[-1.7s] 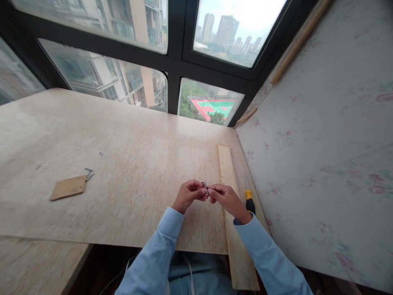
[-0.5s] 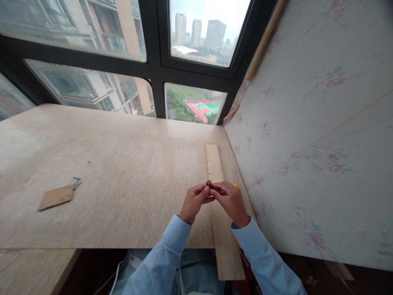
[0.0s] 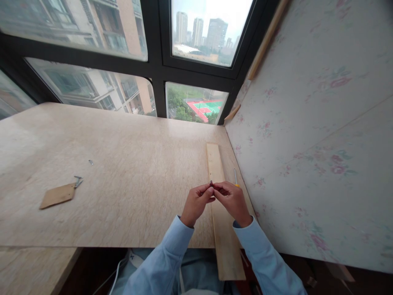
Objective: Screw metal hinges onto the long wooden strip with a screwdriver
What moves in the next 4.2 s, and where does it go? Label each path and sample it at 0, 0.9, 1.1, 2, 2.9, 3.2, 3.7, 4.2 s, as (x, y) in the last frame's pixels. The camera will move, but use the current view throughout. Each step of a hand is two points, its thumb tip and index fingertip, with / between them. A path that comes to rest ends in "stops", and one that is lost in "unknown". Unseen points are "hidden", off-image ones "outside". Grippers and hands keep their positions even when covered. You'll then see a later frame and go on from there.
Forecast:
small metal hinge: (211, 184) (208, 189) (208, 190) (209, 182) (208, 178) stops
left hand: (216, 189)/(218, 186) (212, 187)/(212, 185) (211, 187)/(211, 185) (211, 180)/(212, 182) (209, 176)/(210, 179) (209, 177)/(207, 178) (207, 178)/(206, 174) (210, 178)/(208, 174)
right hand: (213, 189)/(211, 187) (210, 191)/(207, 190) (209, 191)/(207, 190) (209, 183)/(206, 185) (209, 179)/(207, 181) (210, 179)/(209, 181) (217, 195)/(216, 194) (219, 201)/(216, 198)

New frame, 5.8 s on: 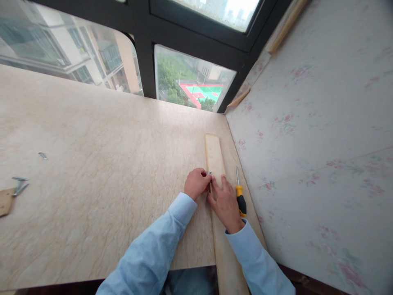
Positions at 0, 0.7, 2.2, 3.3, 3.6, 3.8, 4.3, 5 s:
left hand: (209, 176)/(209, 180) (208, 176)/(208, 183) (218, 178)/(215, 176) (216, 177)/(213, 177) (215, 178)/(213, 179) (214, 177)/(212, 179) (212, 181)/(213, 178) (211, 181)/(213, 175)
right hand: (211, 192)/(212, 176) (210, 192)/(212, 176) (213, 195)/(215, 181) (211, 195)/(213, 184) stops

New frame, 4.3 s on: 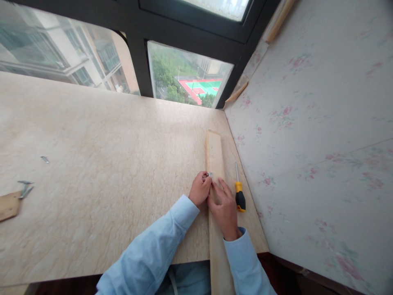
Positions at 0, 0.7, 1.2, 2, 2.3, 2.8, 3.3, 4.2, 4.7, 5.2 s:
right hand: (209, 193)/(211, 182) (210, 193)/(211, 182) (210, 193)/(210, 181) (210, 195)/(215, 180) (209, 196)/(219, 180) (209, 198)/(210, 184) stops

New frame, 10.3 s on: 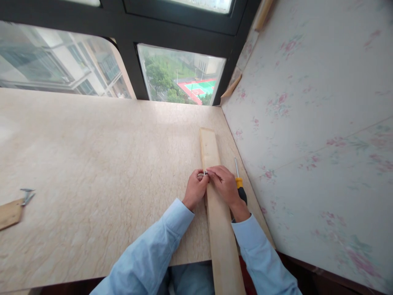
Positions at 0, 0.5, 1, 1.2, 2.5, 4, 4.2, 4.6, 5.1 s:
yellow and black screwdriver: (240, 187) (240, 187) (240, 187) (240, 187) (242, 195) (230, 170) (231, 169) (224, 163) (218, 167)
right hand: (210, 172)/(206, 172) (211, 171)/(208, 169) (214, 170)/(211, 174) (218, 174)/(215, 176) (244, 188)/(237, 189) (226, 171)/(225, 164) (226, 170)/(226, 163) (212, 163)/(226, 147) (207, 166)/(224, 141)

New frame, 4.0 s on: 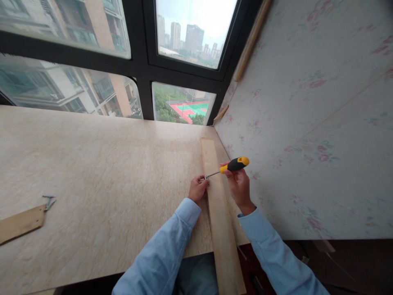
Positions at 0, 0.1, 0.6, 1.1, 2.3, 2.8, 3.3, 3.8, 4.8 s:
right hand: (225, 170)/(224, 166) (226, 169)/(225, 165) (216, 164)/(224, 154) (213, 166)/(223, 150) (218, 167)/(233, 147) (218, 170)/(228, 150) (219, 169)/(226, 151) (218, 169)/(225, 154) (217, 169)/(223, 160)

